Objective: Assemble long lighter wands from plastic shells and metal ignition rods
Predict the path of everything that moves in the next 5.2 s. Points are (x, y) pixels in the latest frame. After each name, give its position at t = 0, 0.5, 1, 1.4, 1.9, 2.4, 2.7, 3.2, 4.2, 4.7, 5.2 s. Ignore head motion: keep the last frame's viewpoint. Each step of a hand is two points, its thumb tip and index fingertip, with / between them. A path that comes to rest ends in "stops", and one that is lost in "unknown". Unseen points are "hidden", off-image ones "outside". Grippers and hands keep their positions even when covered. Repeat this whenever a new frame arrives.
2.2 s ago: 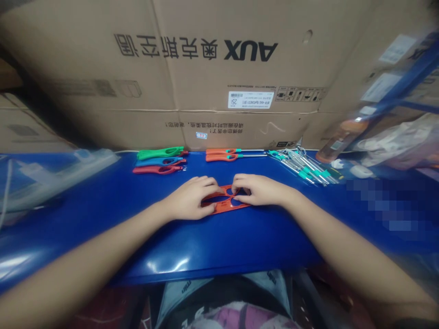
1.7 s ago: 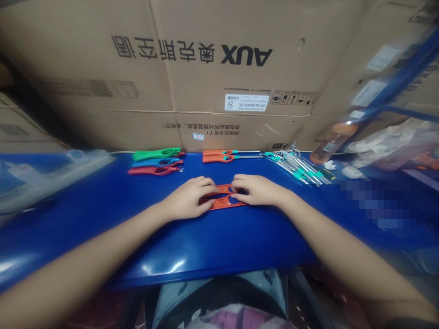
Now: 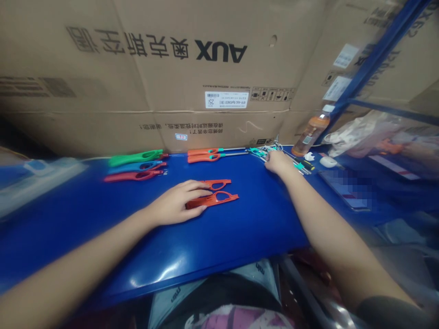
orange plastic shell half: (211, 200) (214, 202) (203, 197) (202, 197) (202, 197) (202, 197) (202, 197) (203, 197) (203, 200) stops
metal ignition rod with teal collar and wires: (272, 155) (262, 150) (233, 164) (219, 178) (224, 184) (224, 185) (225, 185) (228, 197) (228, 198) (231, 196) (228, 199)
left hand: (204, 207)/(213, 196) (206, 209)/(214, 198) (193, 200)/(202, 194) (199, 184)/(197, 179) (200, 188)/(202, 188) (201, 189)/(201, 185) (200, 188)/(202, 185) (203, 197)/(205, 194) (204, 199)/(204, 196) stops
right hand: (268, 164)/(266, 162) (262, 156)/(263, 154) (233, 169)/(229, 168) (221, 181)/(213, 179) (224, 188)/(226, 187) (225, 188)/(225, 189) (228, 186)/(225, 190) (229, 199)/(228, 200) (228, 204)/(231, 201) (228, 204)/(230, 201) (227, 196)/(229, 201)

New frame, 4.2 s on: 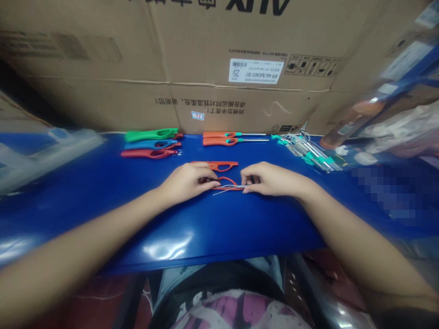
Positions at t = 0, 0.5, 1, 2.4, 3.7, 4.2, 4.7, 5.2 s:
metal ignition rod with teal collar and wires: (244, 186) (248, 185) (244, 187) (239, 190) (240, 189) (239, 189) (239, 189) (235, 189)
right hand: (243, 192)/(247, 190) (244, 193)/(246, 189) (243, 184)/(245, 189) (240, 188)/(245, 190) (245, 186)/(240, 190) (245, 185)/(240, 189) (246, 185)/(240, 189) (238, 182)/(235, 184)

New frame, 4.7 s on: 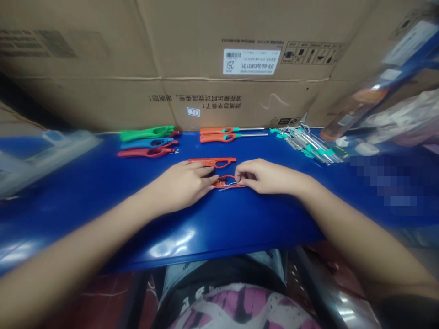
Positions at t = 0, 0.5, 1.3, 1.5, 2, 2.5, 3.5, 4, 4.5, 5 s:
left hand: (214, 187)/(218, 180) (215, 187)/(218, 185) (215, 185)/(223, 180) (217, 185)/(224, 180) (217, 195)/(223, 185) (219, 195)/(223, 191) (222, 192)/(228, 191) (223, 192)/(226, 193) (222, 190)/(224, 192) (222, 188)/(224, 190)
right hand: (244, 181)/(238, 185) (236, 178)/(233, 180) (231, 179)/(232, 182) (231, 177)/(232, 181) (238, 191)/(234, 188) (240, 190)/(234, 192) (236, 186)/(231, 191) (235, 185)/(234, 187) stops

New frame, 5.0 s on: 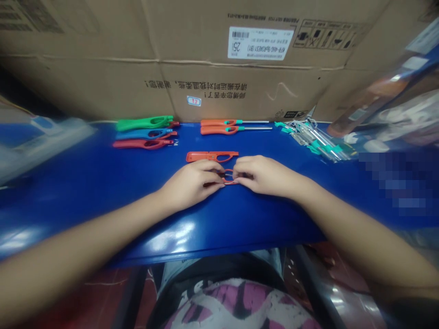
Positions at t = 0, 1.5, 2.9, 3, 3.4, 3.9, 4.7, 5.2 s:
metal ignition rod with teal collar and wires: (231, 182) (262, 178) (261, 178) (260, 178) (248, 178) (262, 178) (245, 178) (237, 181)
small teal plastic trigger: hidden (288, 131) (246, 151) (237, 158) (226, 171) (225, 171) (234, 170) (229, 175)
small metal valve piece: hidden hidden (264, 161) (262, 164) (253, 178) (268, 160) (292, 147) (292, 147)
left hand: (223, 184)/(225, 186) (222, 182)/(225, 181) (223, 177)/(225, 173) (224, 178)/(226, 170) (223, 180)/(220, 180) (221, 176)/(220, 180) (216, 181)/(222, 170) (220, 183)/(225, 175)
right hand: (238, 180)/(238, 183) (286, 138)/(284, 130) (242, 144)/(253, 145) (236, 151)/(246, 151) (231, 173)/(237, 172) (260, 147)/(267, 154) (242, 170)/(245, 174) (237, 177)/(238, 179)

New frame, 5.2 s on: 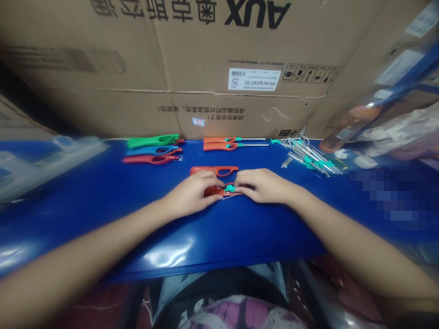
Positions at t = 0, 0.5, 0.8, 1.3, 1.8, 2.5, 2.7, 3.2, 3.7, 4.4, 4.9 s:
metal ignition rod with teal collar and wires: (237, 194) hidden hidden hidden hidden hidden hidden hidden hidden (261, 188) (267, 190)
small teal plastic trigger: (230, 188) (227, 189) (226, 188) (227, 189) (228, 193) (227, 192) (227, 192) (227, 190) (227, 188) (231, 187) (238, 190)
right hand: (237, 190)/(238, 192) (235, 191)/(238, 195) (234, 191)/(238, 196) (235, 193)/(237, 197) (233, 195)/(232, 197) (236, 196)/(232, 188) (235, 196)/(233, 190) (232, 194)/(231, 189) (234, 193)/(231, 189) (274, 165)/(266, 159) (280, 168)/(274, 166)

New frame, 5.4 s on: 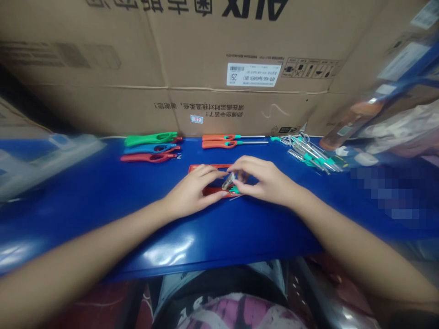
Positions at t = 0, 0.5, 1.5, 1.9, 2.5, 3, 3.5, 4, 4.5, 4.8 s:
left hand: (227, 195)/(230, 176) (223, 189)/(224, 186) (226, 186)/(220, 185) (227, 188)/(223, 189) stops
right hand: (236, 182)/(229, 177) (233, 186)/(228, 180) (235, 187)/(239, 186) (231, 181)/(236, 182) (232, 185)/(237, 190) stops

